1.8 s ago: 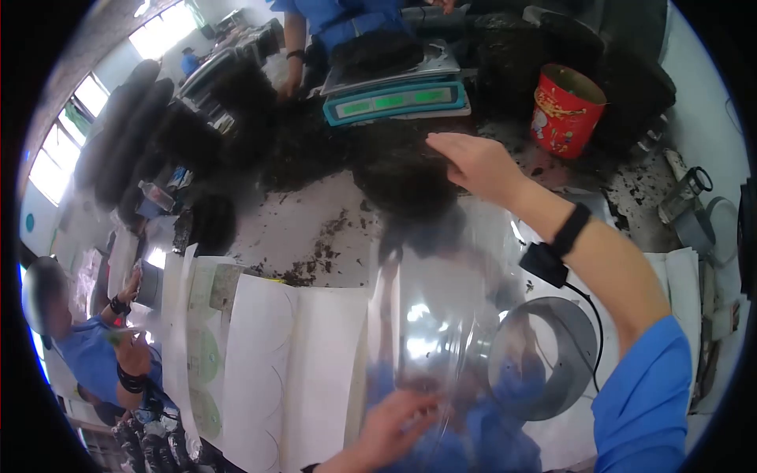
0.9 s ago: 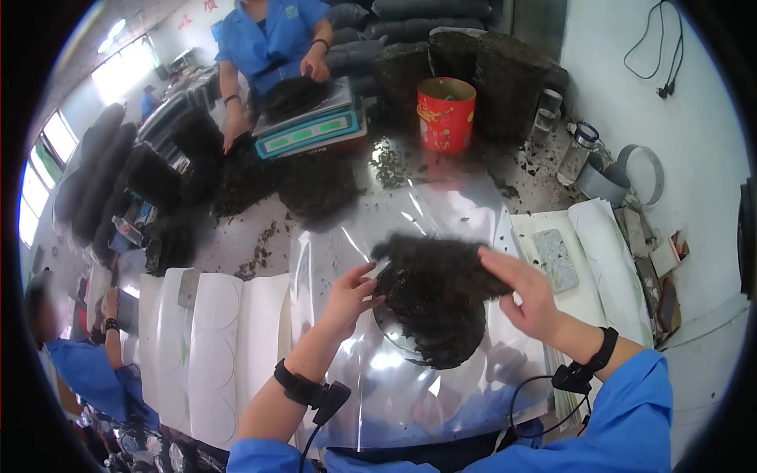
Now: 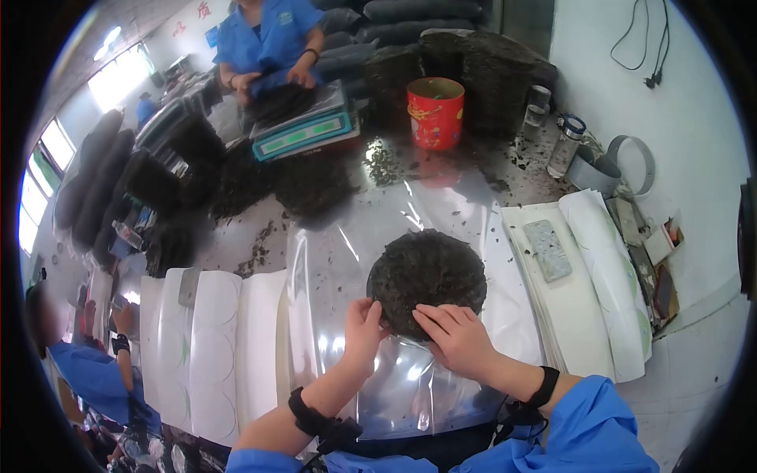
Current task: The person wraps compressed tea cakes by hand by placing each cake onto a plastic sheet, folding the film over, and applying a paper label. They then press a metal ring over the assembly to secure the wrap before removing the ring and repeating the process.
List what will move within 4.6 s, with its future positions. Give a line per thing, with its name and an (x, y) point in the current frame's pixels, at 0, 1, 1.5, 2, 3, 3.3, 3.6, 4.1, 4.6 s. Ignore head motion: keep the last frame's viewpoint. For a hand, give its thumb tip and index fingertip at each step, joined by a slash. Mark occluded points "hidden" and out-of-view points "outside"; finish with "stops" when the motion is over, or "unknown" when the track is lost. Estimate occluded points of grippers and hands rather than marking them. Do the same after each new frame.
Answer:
metal ring mold: (420, 296) (420, 296) (420, 296) (420, 296) (420, 296) (420, 296) (392, 347) (411, 320) (408, 334)
clear plastic sheet: (414, 307) (414, 307) (414, 307) (401, 321) (404, 341) (398, 329) (388, 332) (404, 307) (406, 323)
dark round tea cake: (428, 281) (412, 291) (402, 331) (403, 329) (404, 327) (404, 327) (389, 325) (432, 290) (452, 313)
left hand: (379, 303)/(375, 300) (423, 336)/(400, 281) (421, 365)/(414, 307) (420, 360)/(415, 308) (424, 288)/(431, 261) (397, 442)/(418, 424) (401, 388)/(399, 374) (415, 371)/(415, 362) (242, 380)/(298, 379)
right hand: (435, 340)/(418, 312) (404, 319)/(387, 272) (445, 273)/(479, 243) (474, 302)/(476, 282) (474, 335)/(471, 336) (453, 333)/(463, 352) (447, 340)/(450, 360) (512, 309)/(515, 332) (536, 273)/(530, 247)

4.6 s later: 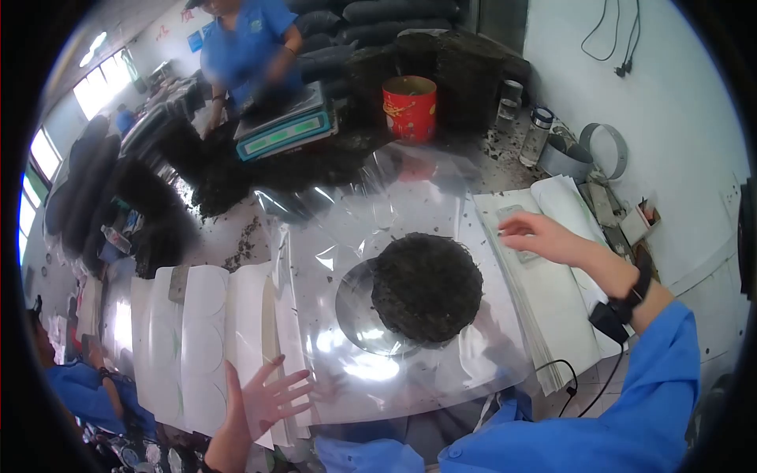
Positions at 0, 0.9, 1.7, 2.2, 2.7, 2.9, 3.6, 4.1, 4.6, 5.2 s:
clear plastic sheet: (402, 290) (402, 290) (402, 290) (402, 290) (388, 304) (388, 308) stops
dark round tea cake: (427, 289) (389, 303) (390, 308) (401, 324) (405, 318) (409, 320) (410, 333) (410, 333) hidden hidden
dark round tea cake: (294, 190) (294, 190) (294, 190) (294, 190) (294, 190) (294, 190) (288, 200) (387, 309) (392, 311) (401, 313)
dark round tea cake: (302, 177) (302, 177) (302, 177) (302, 177) (302, 177) (302, 177) (297, 182) (379, 285) (440, 232) (433, 250)
left hand: (231, 358)/(284, 359) (397, 346)/(362, 273) (408, 347)/(390, 297) (409, 360)/(417, 324) (402, 312)/(405, 275) (367, 286)/(376, 275) (357, 281)/(355, 265) (334, 284)/(333, 275) (349, 309)/(321, 280) (422, 347)/(418, 303)
right hand: (503, 246)/(498, 225) (411, 283)/(423, 259) (392, 332)/(362, 289) (319, 251)/(321, 241) (385, 227)/(395, 229) (346, 205)/(357, 206) (332, 183)/(330, 183) (414, 265)/(424, 241) (460, 245)/(445, 244) (460, 258)/(444, 260)

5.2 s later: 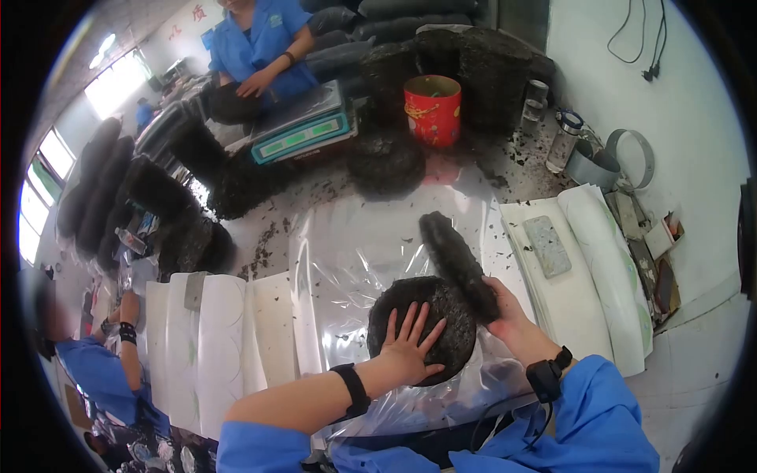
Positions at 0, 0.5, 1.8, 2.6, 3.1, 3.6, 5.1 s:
clear plastic sheet: (416, 331) (416, 331) (416, 331) (421, 352) (405, 341) (422, 315) (413, 331)
dark round tea cake: (458, 267) (424, 333) (419, 337) (420, 347) (411, 341) (416, 337) (415, 332)
left hand: (442, 366)/(440, 320) (370, 323)/(368, 299) (447, 369)/(447, 319) (451, 459)/(465, 445) outside/(452, 469) (407, 344)/(408, 329) (388, 354)/(382, 308)
right hand: (485, 276)/(469, 276) (460, 322)/(473, 286) (428, 351)/(401, 322) (448, 386)/(452, 350) (427, 395)/(428, 364) (417, 369)/(426, 362) (416, 339)/(421, 316)

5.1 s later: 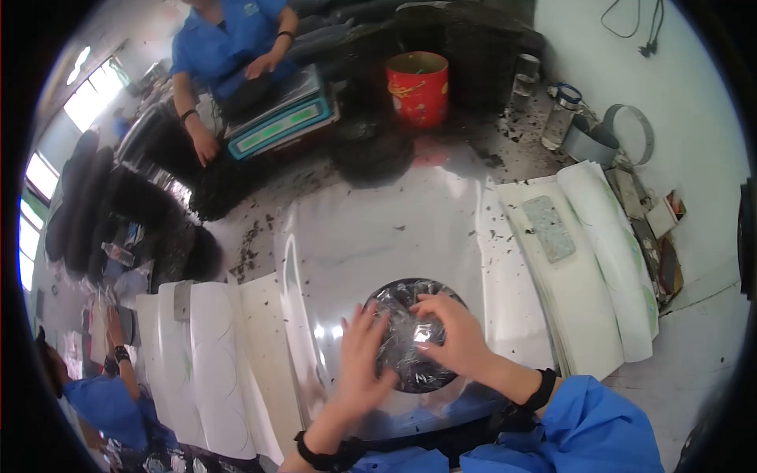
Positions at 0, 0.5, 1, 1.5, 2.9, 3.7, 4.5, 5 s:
round green and white label: hidden hidden hidden (605, 201) (595, 195) (414, 351) (396, 340) (388, 338)
left hand: (388, 358)/(378, 311) (400, 328)/(382, 289) (426, 349)/(410, 305) (428, 350)/(408, 303) unknown
right hand: (417, 341)/(421, 316) (415, 339)/(406, 317) (457, 354)/(451, 332) (590, 247)/(591, 232) (588, 202)/(593, 197) (431, 381)/(421, 338) (430, 341)/(424, 323) (395, 372)/(363, 342)

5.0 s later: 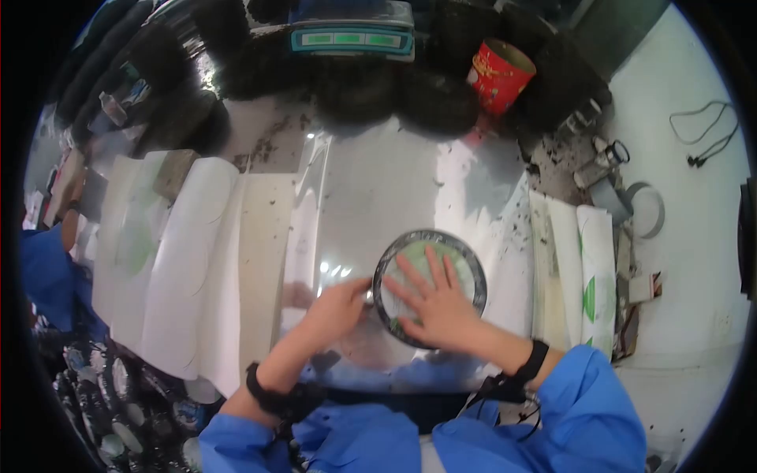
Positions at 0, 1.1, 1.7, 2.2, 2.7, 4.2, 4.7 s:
metal ring mold: (428, 290) (406, 308) (411, 300) (411, 300) (411, 300) (419, 372) (377, 353)
clear plastic sheet: (429, 289) (421, 301) (416, 298) (416, 298) (416, 298) (439, 329) (446, 224)
dark round tea cake: (429, 289) (422, 302) (417, 297) (417, 297) (417, 297) (437, 330) (445, 227)
round blue label: hidden hidden (165, 335) (166, 333) (123, 352) (462, 363) (458, 219)
left hand: (358, 299)/(372, 281) (256, 358)/(254, 338) (225, 352)/(215, 334) (193, 350)/(186, 338) (107, 377)/(110, 372) (374, 329)/(396, 306) (328, 345)/(320, 320)
right hand: (402, 321)/(386, 279) (401, 323)/(395, 286) (257, 349)/(235, 317) (271, 352)/(247, 323) (266, 351)/(245, 321) (464, 406)/(466, 381) (481, 247)/(470, 231)

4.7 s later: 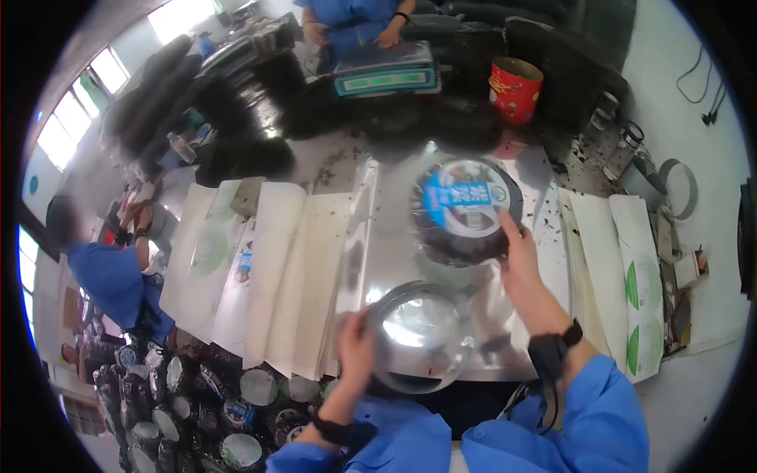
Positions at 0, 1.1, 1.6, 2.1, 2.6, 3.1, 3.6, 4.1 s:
metal ring mold: (419, 338) (434, 322) (434, 322) (442, 330) (439, 331) (483, 239) stops
clear plastic sheet: hidden (440, 231) (452, 255) (446, 252) (447, 270) (466, 254) (451, 219) (449, 204)
left hand: (374, 328)/(368, 306) (345, 222)/(345, 207) (361, 358)/(372, 347) (377, 362)/(382, 347) (401, 259)/(399, 256) (393, 347)/(400, 340) (422, 277)/(435, 260) (407, 257)/(419, 237)
right hand: (490, 220)/(490, 217) (352, 257)/(341, 250) (386, 412)/(413, 390) (490, 378)/(485, 354) (471, 390)/(482, 370) (488, 408)/(477, 390) (498, 131)/(494, 108) (490, 136)/(482, 111)

